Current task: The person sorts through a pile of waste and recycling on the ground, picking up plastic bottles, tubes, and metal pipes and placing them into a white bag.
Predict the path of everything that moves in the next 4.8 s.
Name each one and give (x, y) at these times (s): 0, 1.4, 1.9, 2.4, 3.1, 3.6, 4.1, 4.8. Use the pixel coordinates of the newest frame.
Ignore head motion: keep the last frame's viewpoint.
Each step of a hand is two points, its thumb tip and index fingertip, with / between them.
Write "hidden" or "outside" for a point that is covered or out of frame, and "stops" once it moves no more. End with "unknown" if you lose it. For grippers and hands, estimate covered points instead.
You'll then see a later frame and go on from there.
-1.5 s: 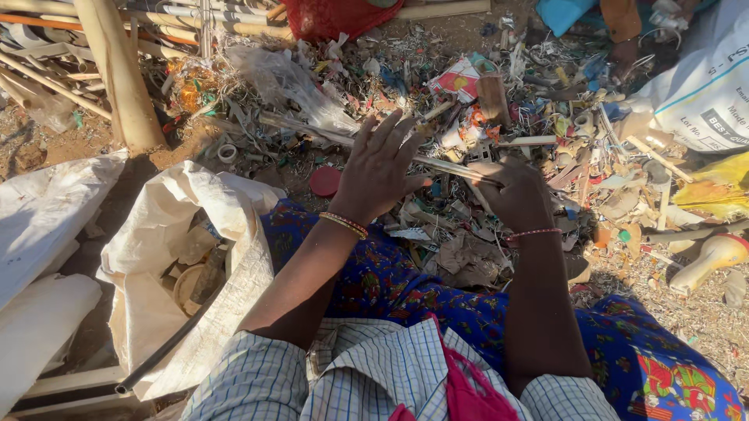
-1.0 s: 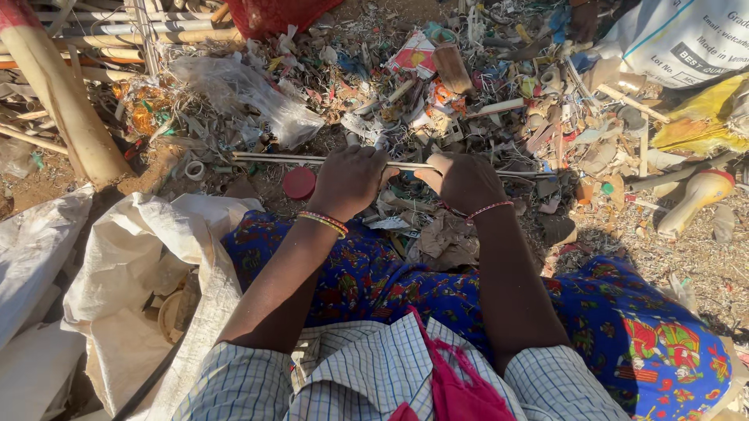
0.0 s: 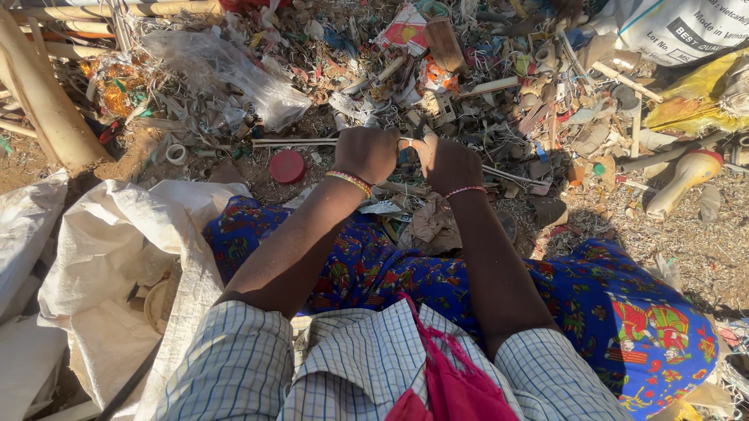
bundle of thin white plastic strips: (405, 141) (445, 117) (440, 114) (432, 114) (388, 86) (402, 62) (400, 108) (415, 115)
left hand: (391, 143)/(389, 144) (434, 119)/(426, 120) (433, 117)/(426, 114) (397, 138)/(373, 90) (335, 102)/(318, 96) (371, 104)/(362, 119) (391, 121)/(402, 134) (364, 106)/(388, 112)
right hand: (417, 144)/(427, 149) (459, 120)/(459, 128) (452, 120)/(437, 126) (441, 122)/(441, 127) (435, 154)/(426, 177) (414, 136)/(396, 144) (395, 136)/(393, 128) (426, 121)/(403, 140)

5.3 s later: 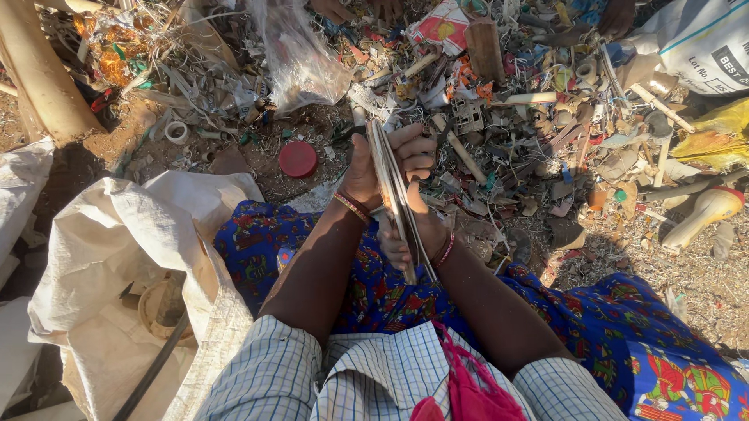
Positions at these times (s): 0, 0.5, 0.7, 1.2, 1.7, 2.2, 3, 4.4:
bundle of thin white plastic strips: (396, 193) (369, 207) (380, 198) (380, 197) (381, 185) (377, 184) (441, 106) (466, 110)
left hand: (354, 138)/(416, 130) (330, 126)/(359, 139) (334, 112)/(350, 137) (362, 116)/(370, 143) (368, 126)/(371, 154) (354, 130)/(361, 152) (409, 155)/(406, 153) (408, 156)/(405, 181)
right hand: (409, 188)/(392, 237) (426, 217)/(358, 246) (400, 217)/(387, 241) (371, 235)/(381, 243) (388, 216)/(398, 202) (382, 225)/(392, 198) (434, 168)/(424, 181) (471, 156)/(472, 164)

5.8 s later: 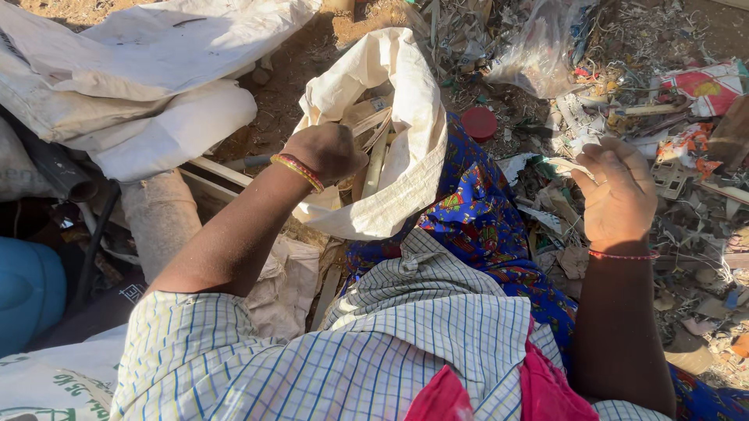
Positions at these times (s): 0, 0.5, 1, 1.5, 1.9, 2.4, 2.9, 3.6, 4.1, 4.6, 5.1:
short beige pipe with red print: (651, 222) (651, 222) (651, 222) (651, 222) (651, 222) (651, 222) (636, 224) (629, 184) (604, 164) stops
left hand: (361, 163)/(340, 158) (382, 122)/(378, 119) (432, 83)/(414, 67) (690, 191)/(687, 168) (599, 199)/(580, 193) (600, 206)/(590, 181) (599, 211)/(582, 192) (620, 194)/(641, 161) (621, 163)/(624, 153) (620, 170)/(629, 159) (613, 174)/(623, 154)
right hand: (609, 158)/(607, 145) (605, 154)/(603, 144) (624, 160)/(622, 150) outside outside (648, 263)/(655, 258) (613, 262)/(625, 268) (663, 204)/(679, 194) (568, 239)/(589, 225) (568, 251)/(576, 257) (589, 221)/(615, 218)

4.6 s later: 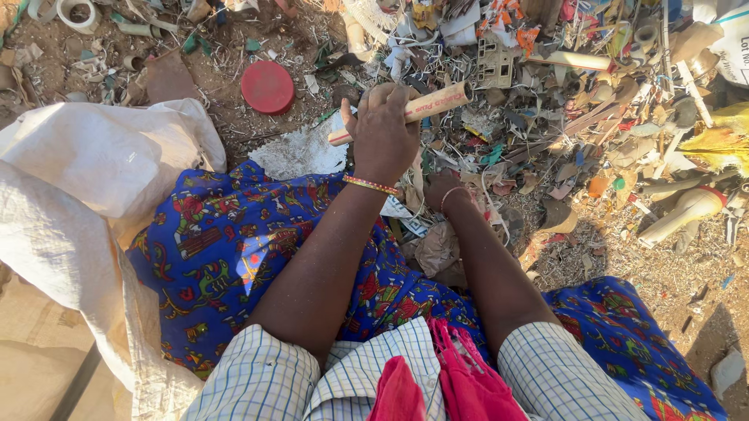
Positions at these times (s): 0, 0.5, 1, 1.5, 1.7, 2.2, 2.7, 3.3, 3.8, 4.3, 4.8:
short beige pipe with red print: (398, 113) (405, 114) (413, 112) (436, 126) (462, 140) (432, 116) (425, 118) (419, 105) (431, 113) (412, 91) (417, 93)
left hand: (415, 116)/(417, 99) (411, 122)/(409, 94) (427, 116)/(419, 98) (453, 137)/(450, 118) (480, 155)/(488, 114) (444, 128)/(445, 104) (437, 128)/(432, 102) (423, 121)/(416, 94) (441, 126)/(439, 98) (436, 98)/(428, 78) (438, 99)/(427, 77)
right hand: (420, 181)/(430, 177) (424, 137)/(446, 118) (511, 124)/(513, 110) (516, 146)/(520, 121) (487, 148)/(490, 128) (461, 163)/(461, 121) (466, 164)/(475, 152) (573, 216)/(564, 206) (546, 235)/(535, 218) (470, 156)/(497, 127) (526, 176)/(535, 142)

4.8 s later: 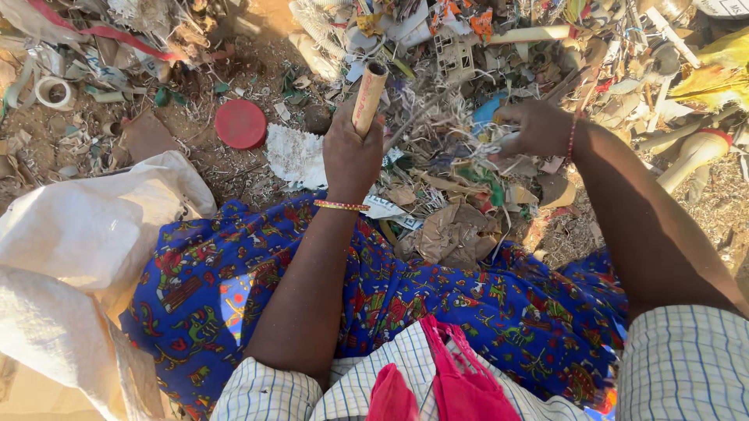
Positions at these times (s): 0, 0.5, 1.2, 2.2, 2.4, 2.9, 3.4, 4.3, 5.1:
short beige pipe with red print: (364, 111) (371, 118) (370, 117) (368, 116) (366, 120) (374, 132) (370, 138) (372, 135) (380, 145)
beige electrical socket board: (455, 56) (455, 56) (455, 56) (455, 56) (455, 56) (455, 56) (455, 56) (492, 123) (409, 151)
left hand: (380, 115)/(365, 97) (383, 126)/(366, 101) (381, 122)/(371, 98) (377, 123)/(368, 100) (378, 127)/(365, 100) (385, 135)/(376, 110) (383, 144)/(373, 108) (381, 137)/(377, 111) (416, 159)/(401, 139)
right hand: (496, 162)/(499, 126) (478, 230)/(461, 205) (414, 168)/(424, 148) (430, 236)/(415, 224) (430, 238)/(413, 224) (446, 189)/(439, 182) (452, 150)/(449, 131) (509, 106)/(511, 98) (462, 109)/(445, 100)

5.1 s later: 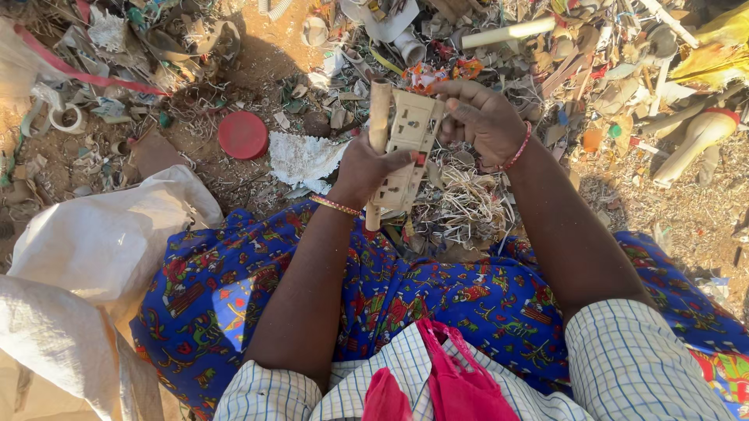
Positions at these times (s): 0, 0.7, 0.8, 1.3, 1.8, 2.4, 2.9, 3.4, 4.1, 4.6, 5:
short beige pipe with red print: (377, 146) (351, 126) (351, 127) (328, 127) (332, 121) (336, 126) (347, 132) (405, 158) (363, 138) stops
beige electrical socket board: (407, 150) (393, 127) (394, 129) (364, 109) (373, 107) (376, 110) (385, 123) (435, 164) (399, 136) (397, 140) (391, 136)
flat teal plastic piece: hidden hidden hidden hidden hidden hidden (458, 112) (425, 118) hidden hidden hidden
long brown plastic strips: (568, 70) (568, 70) (568, 70) (568, 70) (568, 70) (568, 70) (568, 70) (568, 70) (544, 93) (529, 107) hidden
left hand: (414, 158)/(398, 139) (394, 132)/(372, 119) (393, 130)/(374, 116) (370, 114)/(345, 101) (377, 115)/(351, 102) (380, 118)/(353, 106) (389, 131)/(370, 123) (430, 191)/(414, 156) (402, 147)/(380, 138) (401, 151)/(380, 141) (397, 142)/(377, 136)
right hand: (456, 105)/(439, 97) (407, 134)/(389, 130) (407, 134)/(389, 130) (439, 108)/(429, 108) (407, 200)/(409, 198) (432, 163)/(436, 147) (479, 104)/(481, 86) (446, 102)/(432, 101) (519, 93)/(520, 90) (518, 118)/(524, 116) unknown

